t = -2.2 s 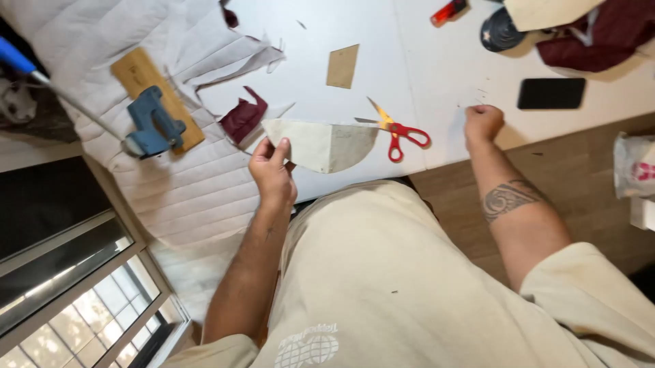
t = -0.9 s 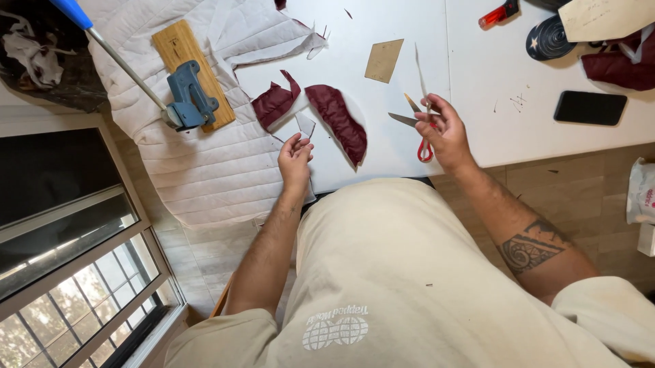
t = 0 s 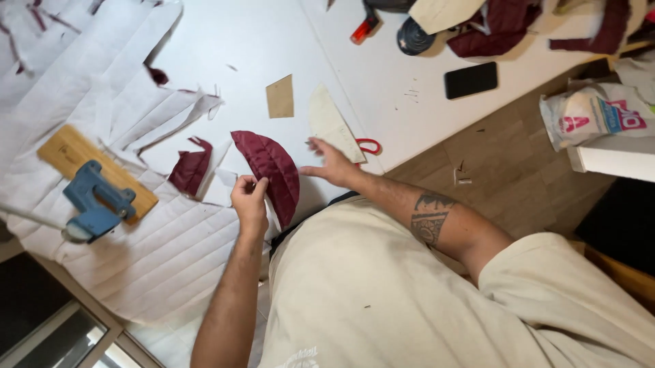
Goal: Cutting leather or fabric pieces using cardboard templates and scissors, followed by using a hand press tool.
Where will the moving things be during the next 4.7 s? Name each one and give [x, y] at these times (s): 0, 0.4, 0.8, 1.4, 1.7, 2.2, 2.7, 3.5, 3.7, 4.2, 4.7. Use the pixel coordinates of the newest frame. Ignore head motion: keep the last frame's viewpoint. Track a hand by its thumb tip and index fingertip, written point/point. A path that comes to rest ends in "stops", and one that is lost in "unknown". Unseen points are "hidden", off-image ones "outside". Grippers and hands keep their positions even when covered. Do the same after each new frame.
maroon half-moon fabric piece: [271, 172] [356, 141] [508, 27] [461, 49] stops
maroon and white fabric scrap: [192, 171] [192, 171] [192, 171] [192, 171] [213, 153] [312, 195] [297, 221] [274, 249] [266, 266] [238, 356] [249, 299]
left hand: [265, 181]/[258, 184] [306, 178]/[292, 168] [294, 207]/[286, 200] [244, 201]/[212, 186] [223, 173]/[213, 153] [302, 203]/[298, 183] [287, 222]/[278, 188] [239, 269]/[213, 262] [240, 295]/[240, 285] [225, 324]/[212, 322] [177, 251]/[141, 245]
right hand: [297, 172]/[309, 139] [362, 135]/[364, 127] [521, 34]/[522, 30] [456, 72]/[462, 67] [367, 158]/[365, 146] [316, 154]/[287, 171] [282, 204]/[275, 199] [249, 178]/[251, 178] [238, 294]/[229, 291] [282, 213]/[281, 206] [324, 210]/[323, 203]

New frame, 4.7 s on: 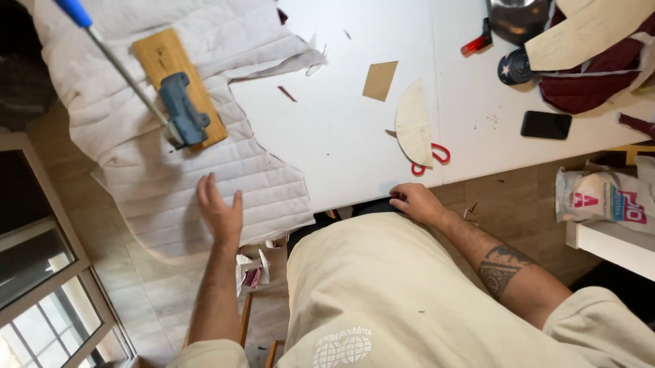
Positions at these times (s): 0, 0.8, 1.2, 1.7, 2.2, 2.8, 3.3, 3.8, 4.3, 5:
large white quilted fabric: [184, 123] [184, 123] [184, 123] [203, 112] [201, 108] [243, 110] [243, 112] [254, 129] [248, 138] [224, 159]
hand press on wooden base: [181, 101] [181, 101] [181, 101] [183, 91] [225, 84] [296, 74] [257, 92] [221, 108] [217, 103] [209, 116]
left hand: [238, 194]/[212, 175] [212, 190]/[186, 170] [150, 124]/[144, 120] [196, 90]/[181, 79] [236, 84]/[230, 77] [321, 74]/[291, 64] [270, 104]/[261, 94] [234, 111]/[214, 93] [224, 99]/[210, 86] [183, 121]/[195, 122]
right hand: [392, 201]/[391, 195] [357, 114]/[367, 76] [323, 171]/[320, 144] [267, 166]/[271, 162] [301, 159]/[305, 159] [365, 156]/[367, 154] [363, 157]/[367, 155] [374, 147]/[376, 147] [386, 175]/[391, 176] [310, 190]/[314, 182]

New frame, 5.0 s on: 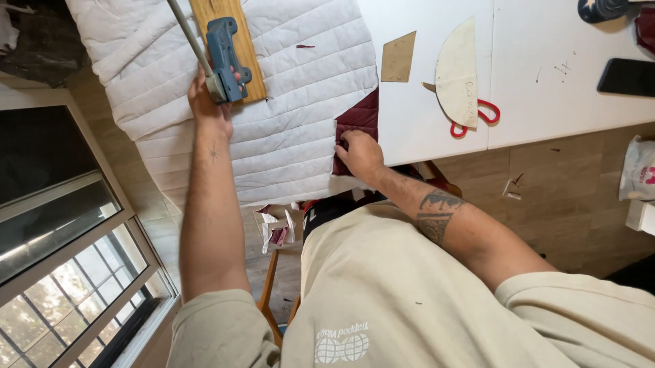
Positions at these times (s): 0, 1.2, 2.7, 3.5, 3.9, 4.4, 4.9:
large white quilted fabric: [246, 107] [238, 109] [242, 116] [242, 118] [241, 118] [245, 113] [269, 92]
small trapezoid cardboard template: [397, 58] [404, 47] [364, 148] [363, 149] [374, 150] [372, 146] [379, 143]
left hand: [199, 61]/[214, 63] [331, 143]/[339, 133] [359, 182]/[338, 137] [350, 165]/[335, 148] [360, 160]/[352, 148] [372, 162]/[374, 145] [382, 159]/[378, 134]
right hand: [339, 146]/[343, 137] [392, 57]/[411, 31] [374, 140]/[375, 133] [377, 145]/[379, 134] [388, 142]/[389, 136] [385, 140]/[386, 134] [480, 105]/[486, 99]

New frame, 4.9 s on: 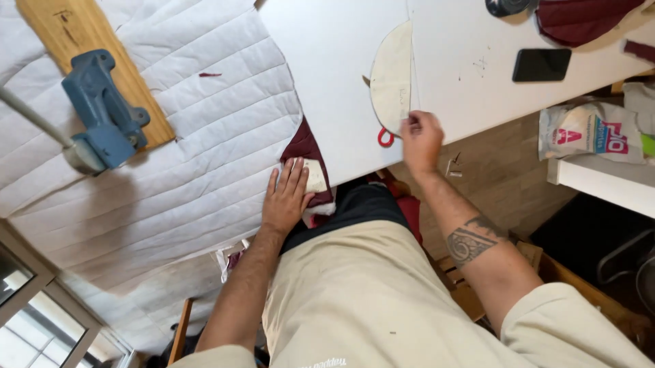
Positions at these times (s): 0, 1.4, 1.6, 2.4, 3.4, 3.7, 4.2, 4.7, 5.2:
large white quilted fabric: [164, 153] [260, 237] [254, 240] [227, 220] [229, 226] [235, 234] [230, 230] stops
small trapezoid cardboard template: [311, 175] [325, 195] [322, 191] [310, 189] [312, 201] [309, 199] [308, 194] stops
left hand: [317, 193]/[308, 168] [334, 208]/[319, 194] [328, 205]/[317, 192] [310, 224]/[284, 230] [317, 206]/[302, 206] [314, 210]/[298, 207] [312, 202]/[296, 201] stops

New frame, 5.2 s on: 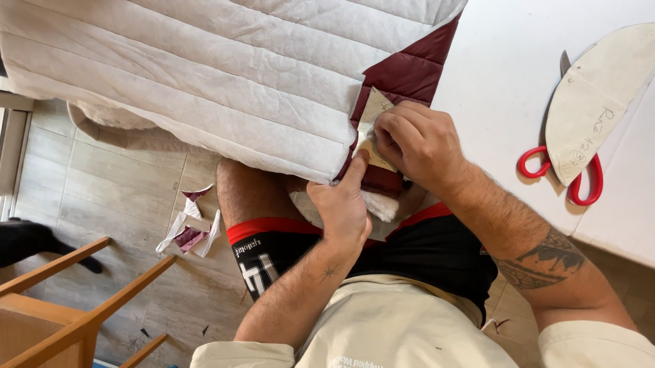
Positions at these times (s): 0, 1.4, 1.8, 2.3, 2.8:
left hand: [371, 149]/[344, 135] [375, 150]/[330, 130] [372, 150]/[326, 130] [370, 153]/[327, 132] [377, 160]/[329, 141]
right hand: [380, 121]/[380, 128] [375, 111]/[375, 111] [374, 112]/[375, 114] [370, 117]/[374, 120] [375, 114]/[378, 116]

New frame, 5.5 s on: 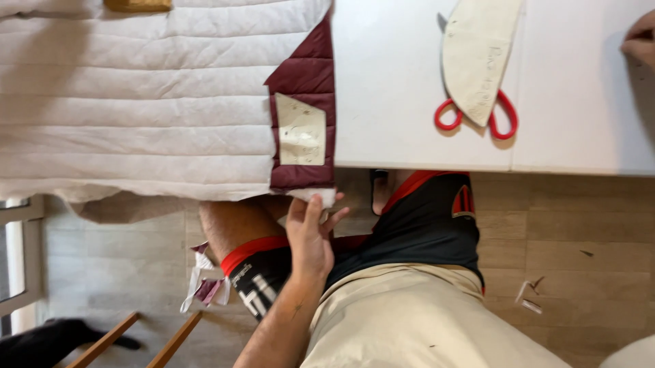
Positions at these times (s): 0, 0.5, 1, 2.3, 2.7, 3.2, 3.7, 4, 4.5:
large white quilted fabric: [164, 102] [193, 93] [193, 93] [129, 110] [112, 105] [119, 82] [120, 66] [120, 66] [135, 19]
left hand: [315, 197]/[315, 190] [303, 208]/[304, 205] [292, 209]/[296, 203] [248, 203]/[263, 196] [222, 185]/[249, 157] [228, 147]/[260, 122] [244, 196]/[258, 207] [290, 69]/[300, 71] [320, 74]/[328, 69]
right hand: [618, 44]/[621, 41] [626, 53]/[636, 52] outside [517, 38]/[520, 39] [312, 86]/[318, 94] [314, 87]/[320, 94] [311, 95]/[314, 99] [313, 97]/[316, 101] [303, 89]/[309, 96]

